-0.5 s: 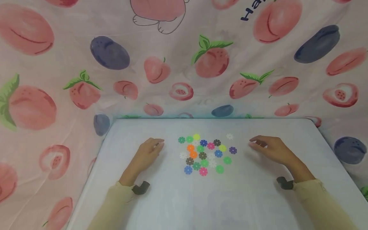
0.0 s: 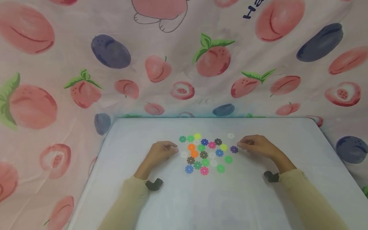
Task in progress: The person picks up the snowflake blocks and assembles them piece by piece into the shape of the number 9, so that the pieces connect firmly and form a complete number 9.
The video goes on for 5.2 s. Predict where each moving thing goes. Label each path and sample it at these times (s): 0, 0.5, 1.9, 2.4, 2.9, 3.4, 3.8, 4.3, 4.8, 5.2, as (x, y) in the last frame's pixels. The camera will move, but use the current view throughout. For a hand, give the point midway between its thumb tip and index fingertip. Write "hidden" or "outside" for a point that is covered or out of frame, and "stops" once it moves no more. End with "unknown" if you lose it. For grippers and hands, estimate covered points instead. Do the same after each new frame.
white snowflake block: (185, 155) (185, 155) (183, 156) (181, 150) (181, 145) (192, 146) (197, 149) (198, 151) (199, 153) (199, 154)
purple snowflake block: (234, 149) (234, 149) (234, 150) (232, 152) (227, 148) (217, 146) (210, 147) (206, 149) stops
left hand: (178, 148) (184, 151) (182, 154) (181, 150) (180, 142) (192, 143) (197, 146) (199, 148) stops
right hand: (239, 144) (232, 146) (235, 149) (234, 151) (230, 148) (221, 149) (213, 149) (210, 151) stops

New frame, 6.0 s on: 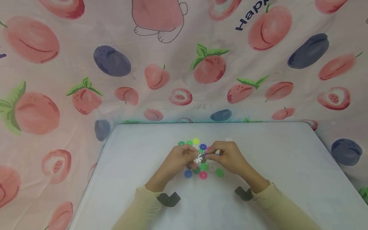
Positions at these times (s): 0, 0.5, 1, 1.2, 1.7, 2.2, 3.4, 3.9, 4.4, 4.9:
white snowflake block: (198, 159) (196, 159) (193, 160) (192, 160) (192, 162) (191, 163) (190, 156) stops
purple snowflake block: (203, 155) (202, 157) hidden hidden hidden hidden (196, 156) (194, 156) stops
white snowflake block: (229, 139) (229, 139) (229, 139) (229, 139) (229, 139) (229, 140) (229, 139) (221, 147) (216, 150) (210, 152)
left hand: (199, 154) (201, 158) (197, 155) (197, 154) (196, 156) (196, 157) (196, 159) (192, 155) stops
right hand: (205, 157) (206, 155) (219, 144) (225, 139) (229, 137) (229, 138) (229, 140) (223, 144) (218, 149) (212, 152)

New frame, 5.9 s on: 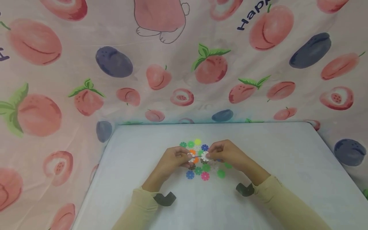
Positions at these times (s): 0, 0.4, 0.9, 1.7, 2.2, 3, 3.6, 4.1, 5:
white snowflake block: (191, 158) (193, 158) (194, 159) (194, 163) (196, 169) (191, 168) (192, 167) (192, 169) (191, 172)
purple snowflake block: (197, 157) (198, 157) (199, 158) (199, 160) (200, 163) (193, 161) (194, 160) (194, 163) (194, 165)
white snowflake block: (205, 156) (205, 157) (205, 158) (204, 156) (204, 156) (195, 153) (196, 153) (196, 156) (197, 159)
green snowflake block: (228, 165) (228, 165) (228, 165) (228, 165) (228, 165) (228, 165) (228, 164) (227, 163) (212, 157)
left hand: (193, 156) (194, 156) (195, 157) (196, 160) (201, 162) (196, 155) stops
right hand: (208, 156) (208, 157) (207, 157) (206, 155) (206, 152) (225, 155) (229, 162) (229, 160) (215, 155)

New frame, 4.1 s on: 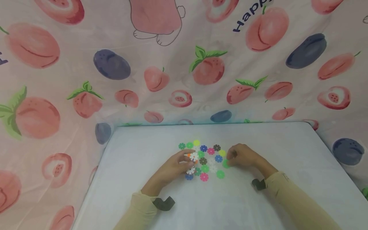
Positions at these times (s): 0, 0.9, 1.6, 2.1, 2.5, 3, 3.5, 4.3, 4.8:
white snowflake block: (190, 170) (190, 173) (191, 174) (190, 173) (189, 173) (189, 173) (189, 174) (197, 178) (197, 177)
purple snowflake block: (193, 164) (193, 166) (194, 167) (194, 168) (193, 167) (193, 167) (193, 168) (196, 171) (195, 170)
green snowflake block: (225, 164) (210, 157) (205, 159) (204, 159) (204, 159) (202, 160) (203, 160) hidden hidden
right hand: (228, 161) (213, 155) (208, 158) (208, 159) (207, 160) (206, 161) (207, 163) (210, 155) (219, 150)

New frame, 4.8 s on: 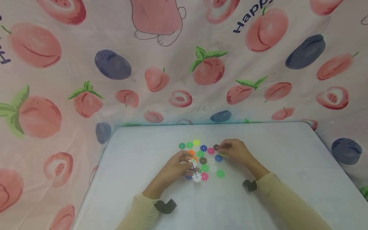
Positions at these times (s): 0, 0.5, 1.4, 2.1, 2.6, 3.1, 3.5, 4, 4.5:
white snowflake block: (197, 177) (195, 178) (191, 177) (187, 177) (187, 177) (184, 174) (184, 174) (185, 175) (193, 186)
purple snowflake block: (195, 170) (194, 170) (191, 170) (190, 171) (190, 171) (189, 169) (188, 169) (191, 174) (193, 179)
white snowflake block: (193, 163) (193, 163) (191, 163) (194, 165) (195, 165) (193, 164) (192, 164) (192, 165) (194, 171)
yellow snowflake block: hidden (222, 153) (222, 154) (210, 157) (206, 159) (204, 159) (203, 160) stops
right hand: (219, 150) (223, 151) (225, 152) (211, 154) (207, 156) (206, 158) stops

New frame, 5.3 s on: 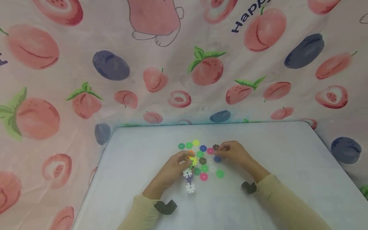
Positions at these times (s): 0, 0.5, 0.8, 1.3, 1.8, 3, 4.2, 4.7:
white snowflake block: (190, 188) (192, 189) (196, 190) (200, 189) (194, 192) stops
blue snowflake block: (217, 159) (217, 158) (217, 159) (217, 161) (215, 161) (204, 163) stops
right hand: (217, 154) (218, 156) (219, 158) (220, 159) (218, 159) (206, 166) (205, 165) (207, 162)

